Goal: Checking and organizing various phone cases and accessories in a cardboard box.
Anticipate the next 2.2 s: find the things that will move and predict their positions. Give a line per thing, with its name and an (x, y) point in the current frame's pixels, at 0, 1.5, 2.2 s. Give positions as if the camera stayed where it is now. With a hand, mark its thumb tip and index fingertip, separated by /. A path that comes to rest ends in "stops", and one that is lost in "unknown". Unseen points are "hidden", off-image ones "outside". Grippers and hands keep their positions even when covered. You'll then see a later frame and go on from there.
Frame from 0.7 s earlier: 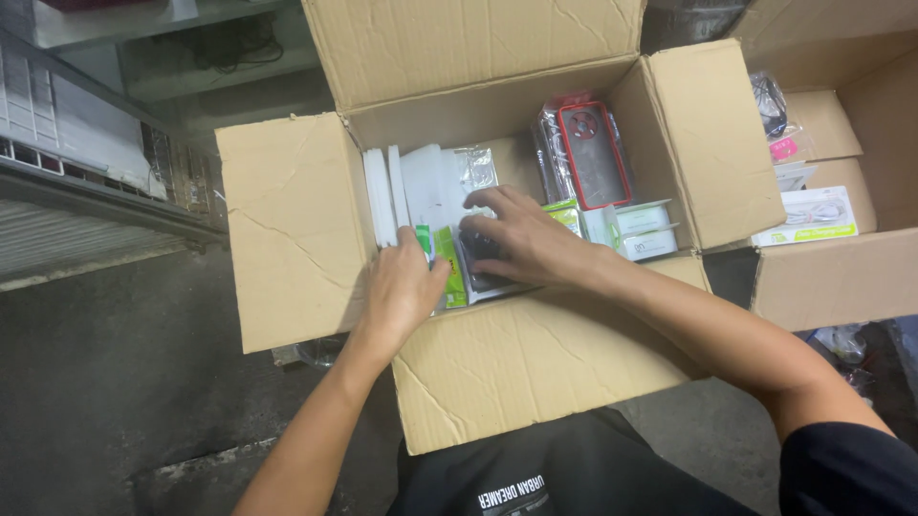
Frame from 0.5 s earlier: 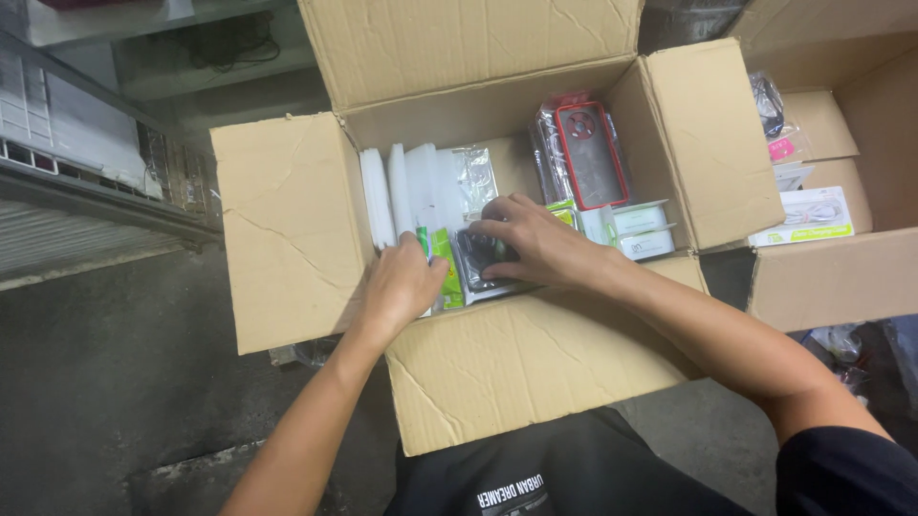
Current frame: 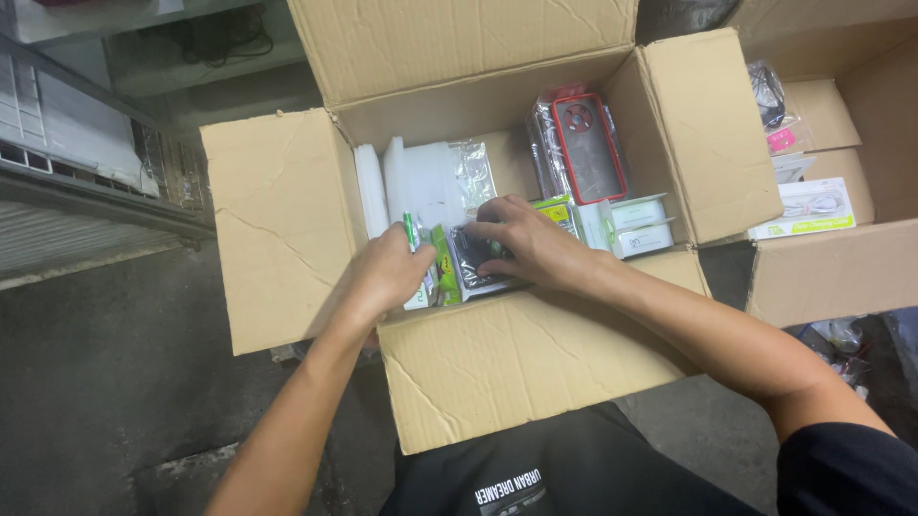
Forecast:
left hand: (429, 248)/(407, 244) (444, 258)/(451, 250) (454, 260)/(424, 236)

